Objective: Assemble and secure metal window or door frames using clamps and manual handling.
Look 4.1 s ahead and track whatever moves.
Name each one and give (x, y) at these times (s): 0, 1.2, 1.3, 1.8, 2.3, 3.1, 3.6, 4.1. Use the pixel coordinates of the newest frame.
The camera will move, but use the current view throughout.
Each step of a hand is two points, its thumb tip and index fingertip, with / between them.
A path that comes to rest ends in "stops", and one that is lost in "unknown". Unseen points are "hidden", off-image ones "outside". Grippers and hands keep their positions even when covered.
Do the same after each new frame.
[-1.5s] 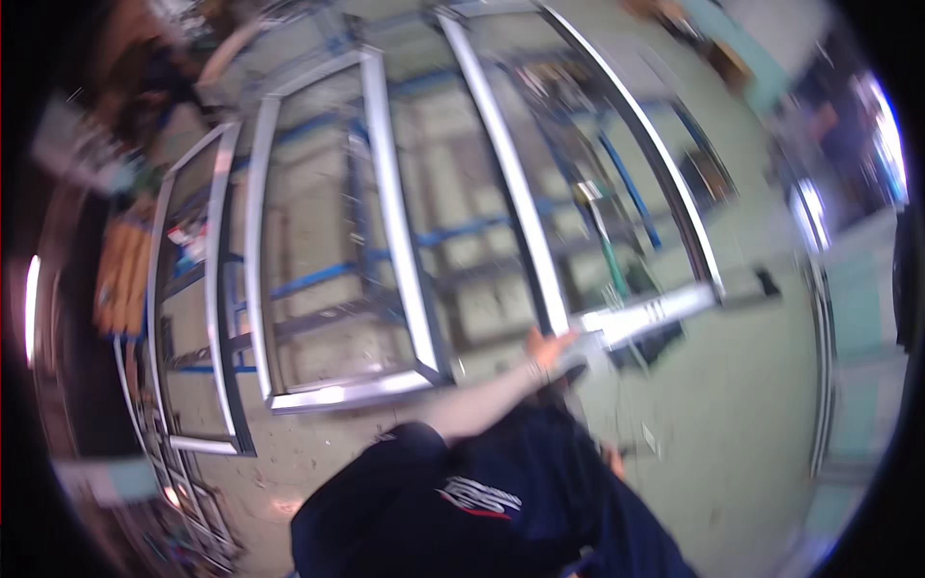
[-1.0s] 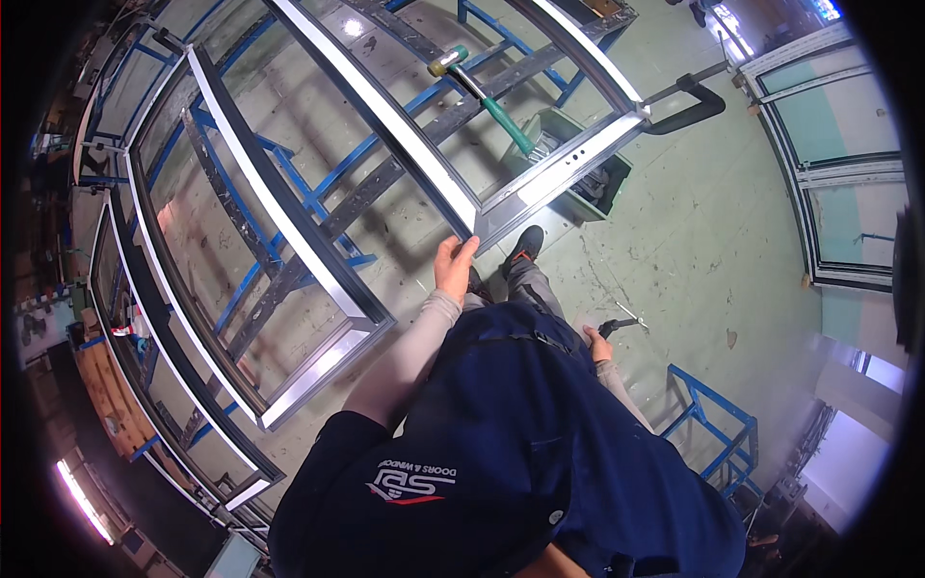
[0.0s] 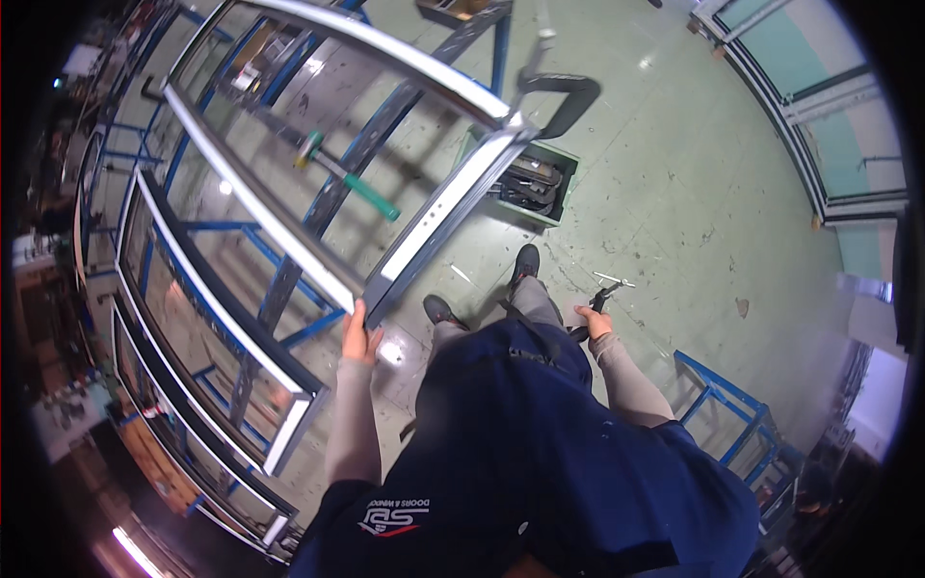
black C-clamp: (597, 303) (510, 179) (517, 185) hidden hidden hidden hidden hidden
black C-clamp: (568, 95) (568, 95) (568, 95) (568, 95) (524, 85) (524, 117) (543, 100) (526, 99)
left hand: (359, 303)/(362, 303) (290, 339)/(304, 342) (296, 342)/(298, 351) (433, 283)/(401, 283) (589, 104)/(575, 97) (581, 86)/(561, 70) (550, 95)/(537, 88) (611, 107)/(575, 93)
right hand: (579, 307)/(581, 311) (507, 196)/(515, 186) (513, 224)/(513, 217) (614, 252)/(617, 258) outside/(512, 14) (463, 82)/(474, 67) (590, 79)/(524, 36) (539, 116)/(552, 121)

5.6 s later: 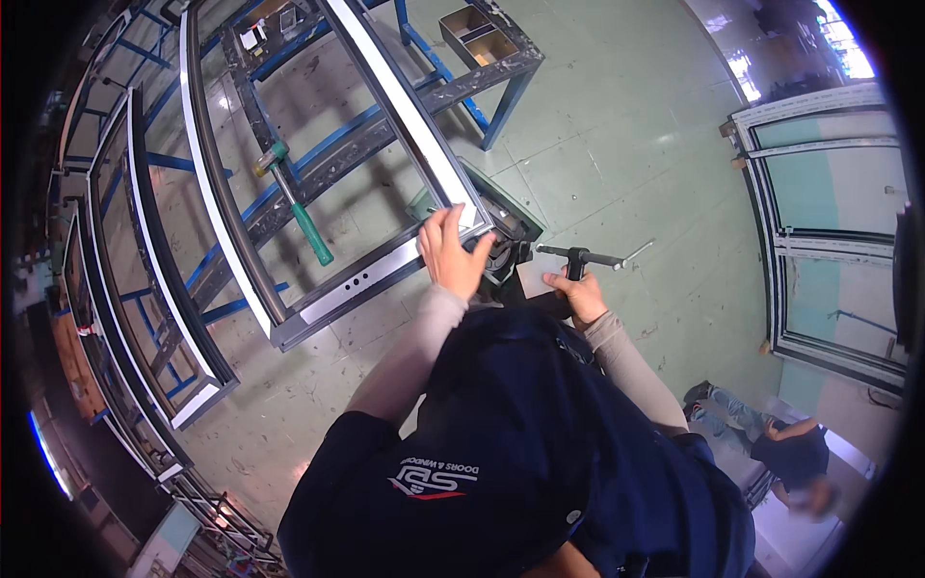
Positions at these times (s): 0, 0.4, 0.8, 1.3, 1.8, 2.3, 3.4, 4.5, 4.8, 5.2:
black C-clamp: (574, 263) (565, 265) (565, 268) (570, 277) (571, 282) (563, 268) hidden hidden hidden hidden
left hand: (494, 241)/(474, 218) (527, 280)/(525, 265) (542, 289)/(541, 272) (460, 219)/(442, 225) (459, 220)/(445, 223) (459, 220)/(443, 222) (460, 237)/(430, 225) (470, 220)/(401, 211) unknown
right hand: (546, 279)/(562, 280) (543, 275)/(549, 277) (548, 270)/(545, 268) (545, 283)/(550, 279) (545, 286)/(547, 283) (541, 270)/(545, 268) (502, 299)/(506, 297) (686, 302)/(685, 305) (661, 240)/(659, 241) (661, 268)/(659, 270)

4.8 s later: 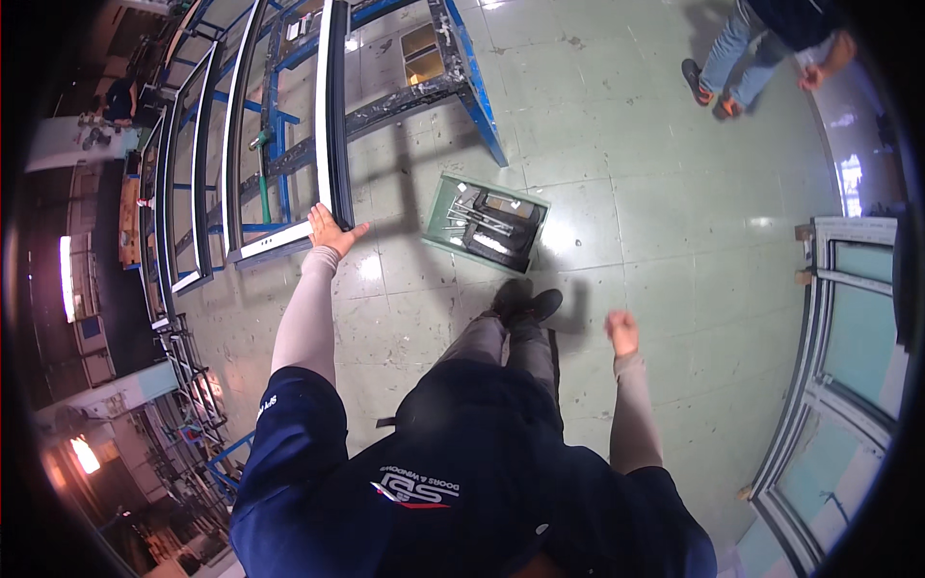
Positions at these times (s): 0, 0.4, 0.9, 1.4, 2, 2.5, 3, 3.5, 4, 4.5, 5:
right hand: (610, 317)/(610, 319) (617, 350)/(616, 351) (612, 399)/(610, 405) (667, 317)/(665, 315) (681, 172)/(682, 174) (638, 94)/(644, 95) (665, 119)/(671, 127) (645, 12)/(649, 17) outside outside (735, 8)/(736, 12)

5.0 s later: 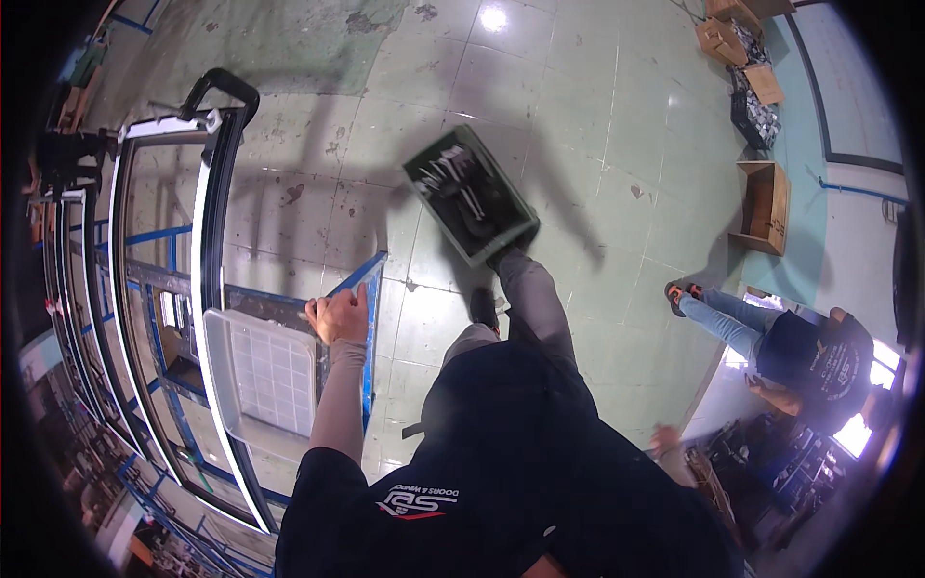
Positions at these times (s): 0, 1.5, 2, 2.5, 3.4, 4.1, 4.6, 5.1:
left hand: (360, 288)/(350, 307) (384, 219)/(392, 231) (355, 118)/(364, 141) (300, 41)/(304, 63) (396, 107)/(409, 114) (296, 67)/(310, 77) (212, 59)/(221, 71) (314, 41)/(330, 42)
right hand: (643, 439)/(643, 435) (424, 24)/(427, 23) outside outside outside outside outside (103, 88)/(106, 92)

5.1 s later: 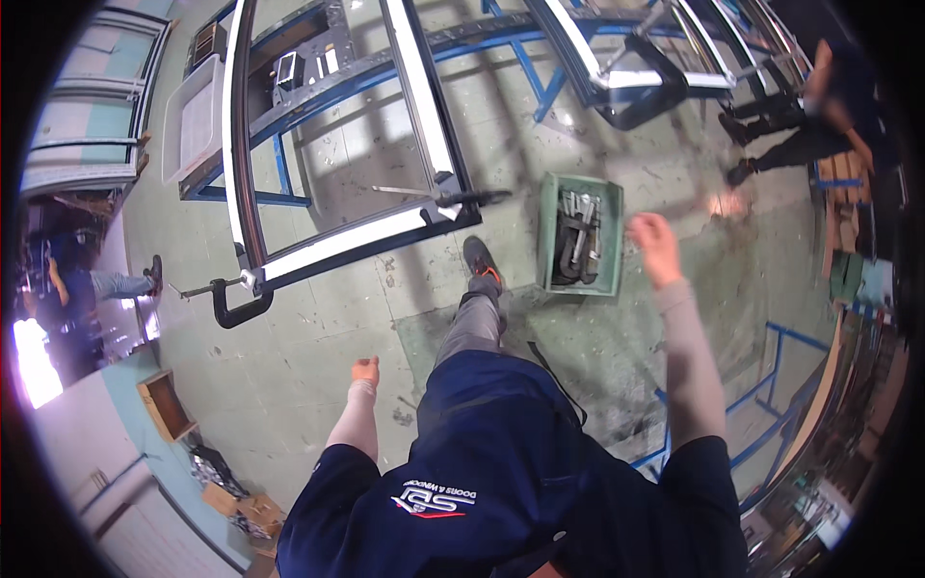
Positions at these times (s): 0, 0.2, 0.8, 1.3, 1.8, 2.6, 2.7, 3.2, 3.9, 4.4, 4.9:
black C-clamp: (474, 199) (474, 199) (461, 206) (451, 211) (476, 197) (490, 187) (495, 182) (495, 176) (609, 227) (640, 263) (654, 316)
grey square pad: hidden hidden hidden hidden hidden hidden hidden (469, 243) (574, 233) (615, 251) (629, 304)
small white square shim: (449, 210) (449, 210) (449, 210) (449, 210) (449, 210) (449, 210) (448, 206) (470, 208) (581, 241) (616, 262) (627, 315)
left hand: (378, 349)/(372, 352) (467, 293)/(460, 284) (482, 214)/(487, 197) (485, 198)/(488, 195) (515, 204)/(491, 193) (462, 242)/(458, 231) (462, 241)/(458, 227) (457, 246)/(462, 242) (537, 221)/(534, 212) (455, 212)/(439, 211) (470, 221)/(441, 212)
right hand: (645, 229)/(643, 224) (531, 188)/(524, 175) (399, 257)/(400, 225) (459, 278)/(453, 257) (472, 215)/(479, 199) (473, 210)/(490, 209) (470, 208)/(497, 201) (477, 208)/(494, 200) (587, 242)/(595, 243) (618, 262)/(629, 257) (630, 310)/(637, 316)

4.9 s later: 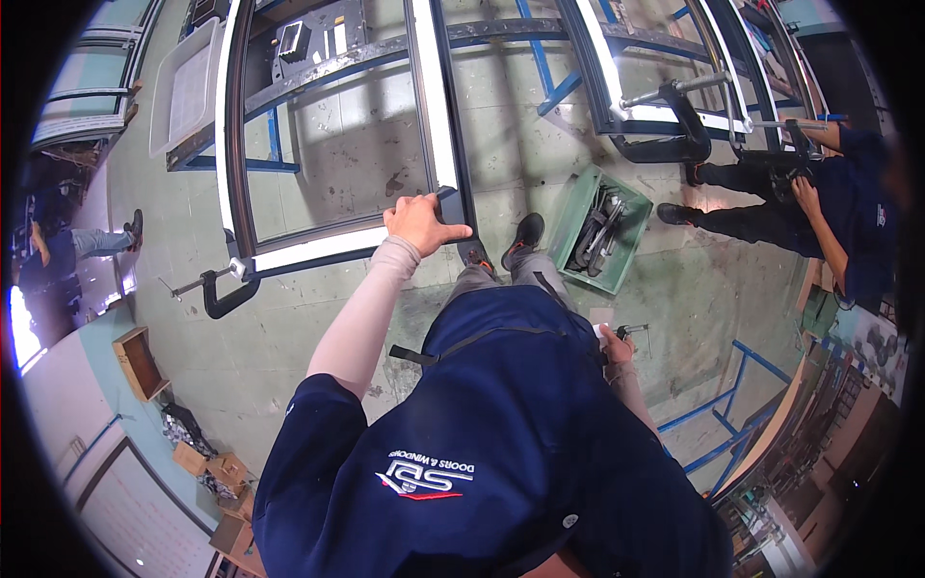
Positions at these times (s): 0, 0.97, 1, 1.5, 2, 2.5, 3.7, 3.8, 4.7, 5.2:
black C-clamp: (623, 334) (626, 312) (627, 311) (624, 314) (617, 315) (627, 305) hidden hidden hidden hidden
grey square pad: (601, 319) (604, 299) (604, 298) (600, 300) (597, 301) (623, 281) hidden hidden hidden hidden
small white square shim: (598, 331) (606, 309) (606, 308) (601, 310) (598, 310) (622, 288) hidden hidden hidden hidden
left hand: (466, 234)/(437, 218) (453, 263)/(450, 219) (452, 264)/(451, 222) (443, 247)/(433, 221) (450, 230)/(423, 203) (415, 225)/(398, 219) (420, 234)/(389, 205) (444, 235)/(403, 198) (222, 270)/(223, 254) (246, 264)/(244, 263)
right hand: (602, 325)/(607, 332) (606, 304)/(615, 307) (607, 304)/(615, 306) (603, 306)/(608, 310) (601, 306)/(609, 312) (627, 285)/(629, 287) (544, 311)/(546, 307) (555, 309)/(559, 305) (171, 290)/(185, 260) (221, 300)/(215, 280)

